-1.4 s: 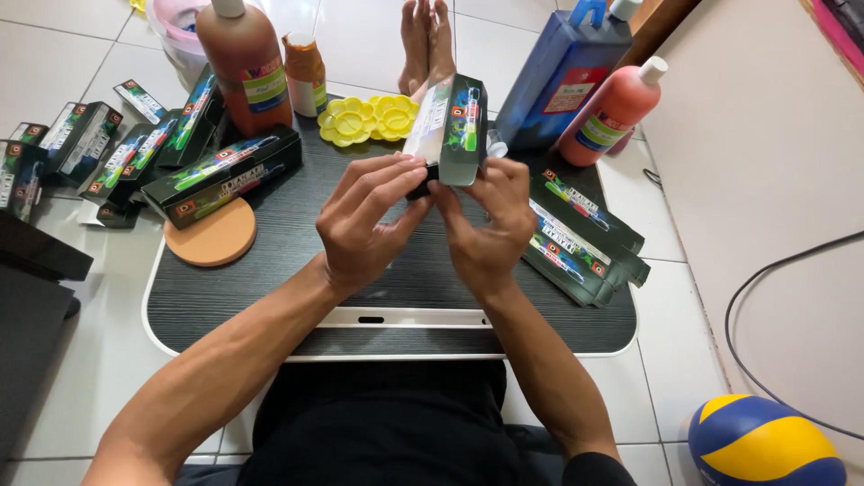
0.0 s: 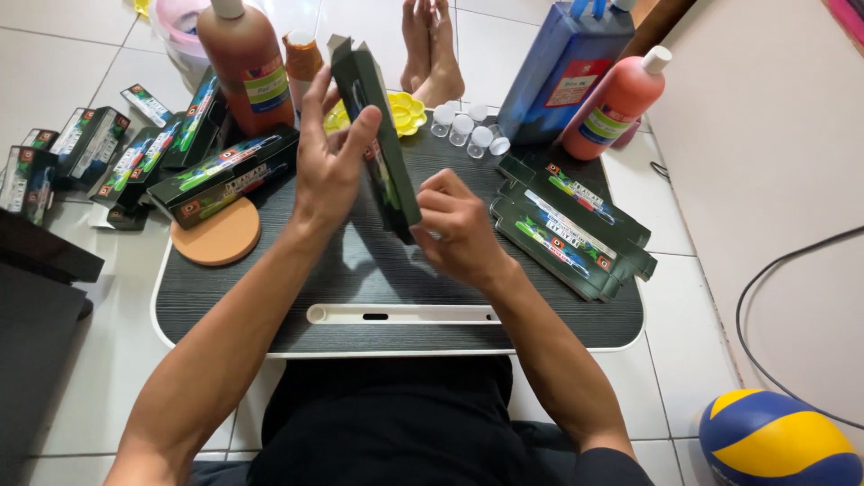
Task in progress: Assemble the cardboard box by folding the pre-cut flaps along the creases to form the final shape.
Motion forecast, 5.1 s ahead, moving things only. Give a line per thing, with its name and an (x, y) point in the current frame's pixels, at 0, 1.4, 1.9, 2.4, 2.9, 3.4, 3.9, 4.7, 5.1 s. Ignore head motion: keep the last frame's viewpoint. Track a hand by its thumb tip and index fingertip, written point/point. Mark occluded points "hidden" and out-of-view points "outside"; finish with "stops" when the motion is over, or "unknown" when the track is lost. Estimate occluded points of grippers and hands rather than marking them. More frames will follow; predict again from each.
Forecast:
dark green printed cardboard box: (377, 142) (429, 230) (426, 233) (414, 249) (419, 247) (424, 251) (423, 252) (452, 194) (441, 179)
left hand: (368, 113)/(328, 65) (420, 170)/(422, 133) (412, 161)/(424, 131) (422, 168)/(423, 143) (413, 161)/(422, 143) (419, 173)/(419, 155) (419, 174)/(423, 158) (428, 180)/(422, 155) (430, 191)/(433, 180)
right hand: (406, 212)/(412, 228) (465, 160)/(455, 143) (463, 163)/(461, 138) (448, 171)/(448, 158) (443, 173)/(441, 159) (438, 179)/(435, 163) (434, 184)/(428, 171) (460, 185)/(472, 164) (462, 194)/(464, 191)

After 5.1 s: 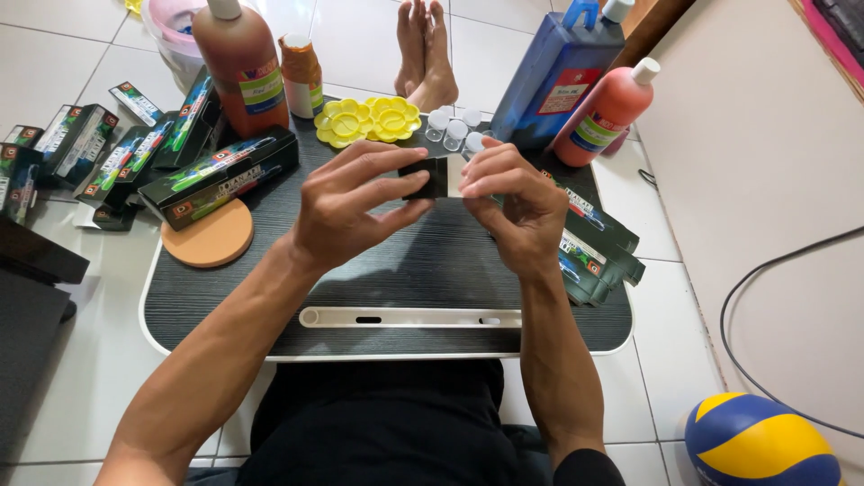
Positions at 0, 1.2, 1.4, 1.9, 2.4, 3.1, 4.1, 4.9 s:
dark green printed cardboard box: (440, 178) (430, 118) (430, 112) (388, 126) (356, 127) (413, 153) (411, 202) (406, 203)
left hand: (429, 190)/(433, 178) (417, 183)/(428, 195) (431, 186)/(439, 195) (391, 131)/(325, 98) (373, 128)/(287, 94) (356, 126)/(346, 104) (367, 216)/(361, 176) (346, 200)/(349, 175)
right hand: (461, 194)/(462, 190) (430, 191)/(432, 185) (438, 183)/(437, 181) (415, 200)/(419, 200) (433, 187)/(430, 171) (478, 175)/(476, 167) (475, 199)/(473, 180) (466, 201)/(465, 190)

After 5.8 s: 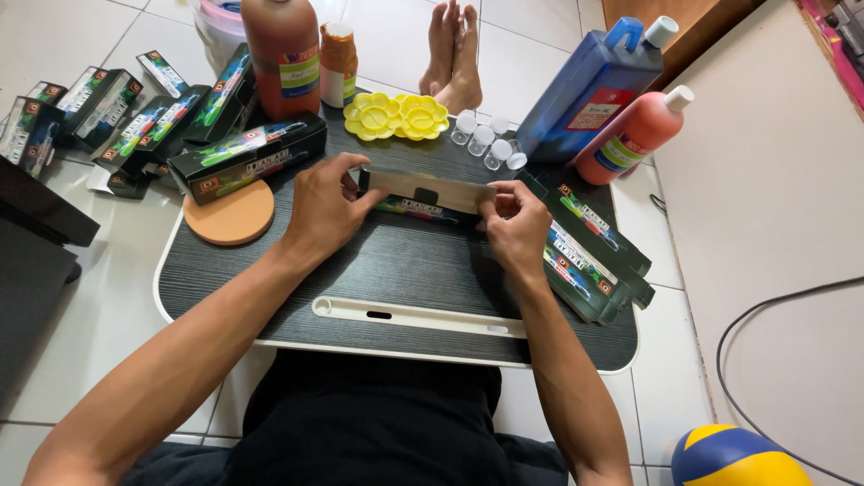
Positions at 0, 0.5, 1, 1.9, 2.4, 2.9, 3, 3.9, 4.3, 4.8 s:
dark green printed cardboard box: (425, 197) (422, 196) (423, 189) (418, 197) (416, 197) (415, 198) (417, 198) (315, 126) (207, 77) (210, 76)
left hand: (384, 193)/(369, 163) (364, 171)/(365, 160) (377, 170)/(370, 145) (355, 176)/(365, 149) (357, 178)/(367, 154) (373, 192)/(369, 166) (371, 191)/(370, 167) (265, 167)/(236, 114) (184, 130)/(145, 102) (219, 124)/(166, 94)
right hand: (480, 202)/(483, 186) (478, 200)/(487, 184) (475, 198)/(486, 186) (462, 208)/(481, 192) (466, 206)/(478, 187) (475, 211)/(474, 185) (479, 211)/(474, 187) (491, 191)/(494, 182) (480, 198)/(481, 193) (478, 200)/(478, 197)

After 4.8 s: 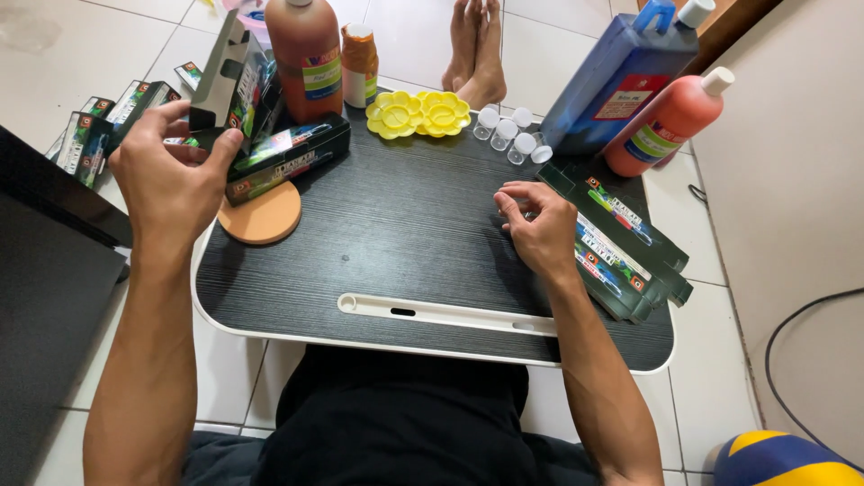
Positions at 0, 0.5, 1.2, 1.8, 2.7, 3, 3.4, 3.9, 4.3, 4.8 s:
dark green printed cardboard box: (229, 84) (245, 98) hidden hidden hidden hidden hidden hidden hidden hidden
flat green-and-white cardboard box blank: (616, 248) (616, 248) (616, 248) (616, 239) (745, 156) (525, 127) (466, 183) (447, 188) stops
left hand: (239, 129)/(190, 102) (269, 156)/(211, 111) (257, 131)/(212, 101) (461, 212)/(461, 205) (474, 198)/(468, 189) (440, 152)/(429, 119) (427, 149)/(401, 83) (459, 246)/(445, 242) (451, 246)/(445, 241) (437, 227)/(441, 224)
right hand: (495, 196)/(497, 193) (494, 196)/(494, 195) (498, 195)/(497, 195) (571, 273)/(590, 241) (794, 194)/(798, 207) (574, 177)/(627, 158) (509, 208)/(517, 198) (496, 222)/(514, 201) (464, 239)/(472, 241) (469, 228)/(470, 226)

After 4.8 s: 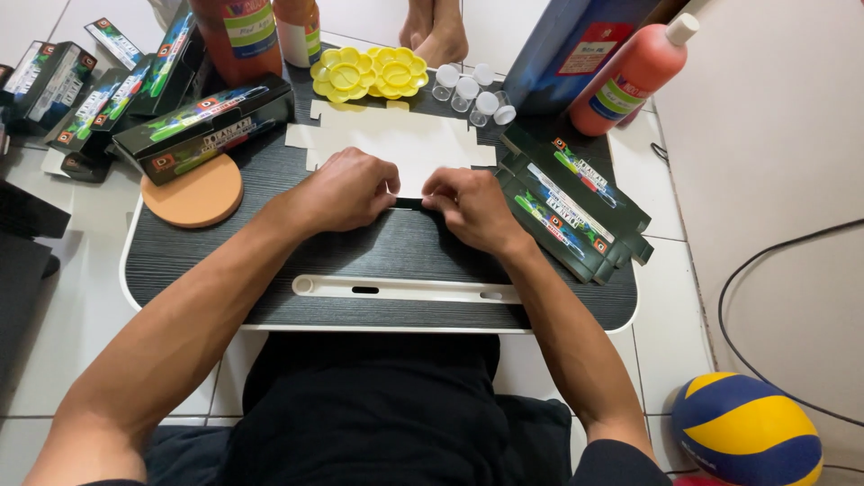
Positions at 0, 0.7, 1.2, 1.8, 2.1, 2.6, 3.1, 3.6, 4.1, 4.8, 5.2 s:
left hand: (388, 198)/(391, 195) (371, 200)/(352, 177) (403, 184)/(405, 179) (413, 178)/(405, 179) (410, 172)/(396, 180) (385, 183)/(385, 174) (370, 160)/(367, 175) (369, 184)/(367, 179) (382, 208)/(380, 193) (385, 192)/(379, 155) (402, 197)/(386, 189)
right hand: (423, 198)/(423, 195) (428, 200)/(430, 192) (433, 186)/(435, 184) (438, 180)/(440, 178) (444, 181)/(443, 179) (448, 183)/(448, 183) (453, 184)/(455, 185) (451, 193)/(454, 198) (432, 209)/(443, 198) (432, 182)/(440, 157) (417, 199)/(430, 178)

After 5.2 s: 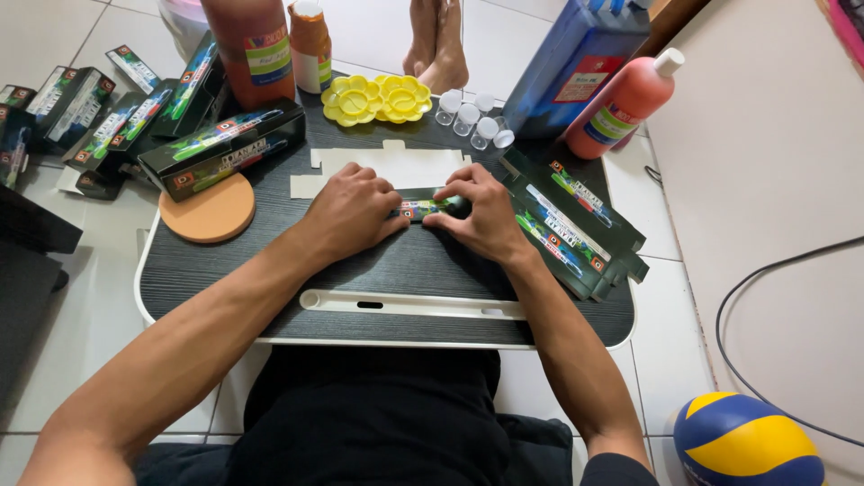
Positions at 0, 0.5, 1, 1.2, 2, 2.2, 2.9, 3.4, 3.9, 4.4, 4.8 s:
flat green-and-white cardboard box blank: (398, 184) (399, 179) (399, 179) (395, 182) (405, 178) (405, 178) (399, 184) (384, 183) (418, 172) (446, 219) (409, 200)
left hand: (408, 215)/(393, 207) (410, 196)/(396, 202) (400, 208)/(390, 196) (399, 195)/(385, 201) (377, 193)/(365, 190) (377, 194)/(363, 188) (385, 214)/(377, 189) (409, 220)/(407, 169) (453, 267)/(456, 212) (368, 202)/(430, 196) (381, 212)/(392, 207)
right hand: (422, 218)/(435, 198) (433, 200)/(431, 199) (439, 201)/(440, 207) (443, 207)/(444, 205) (446, 198)/(449, 203) (447, 204)/(449, 203) (447, 201)/(447, 212) (433, 197)/(479, 156) (470, 183)/(507, 138) (469, 176)/(467, 158) (444, 216)/(447, 167)

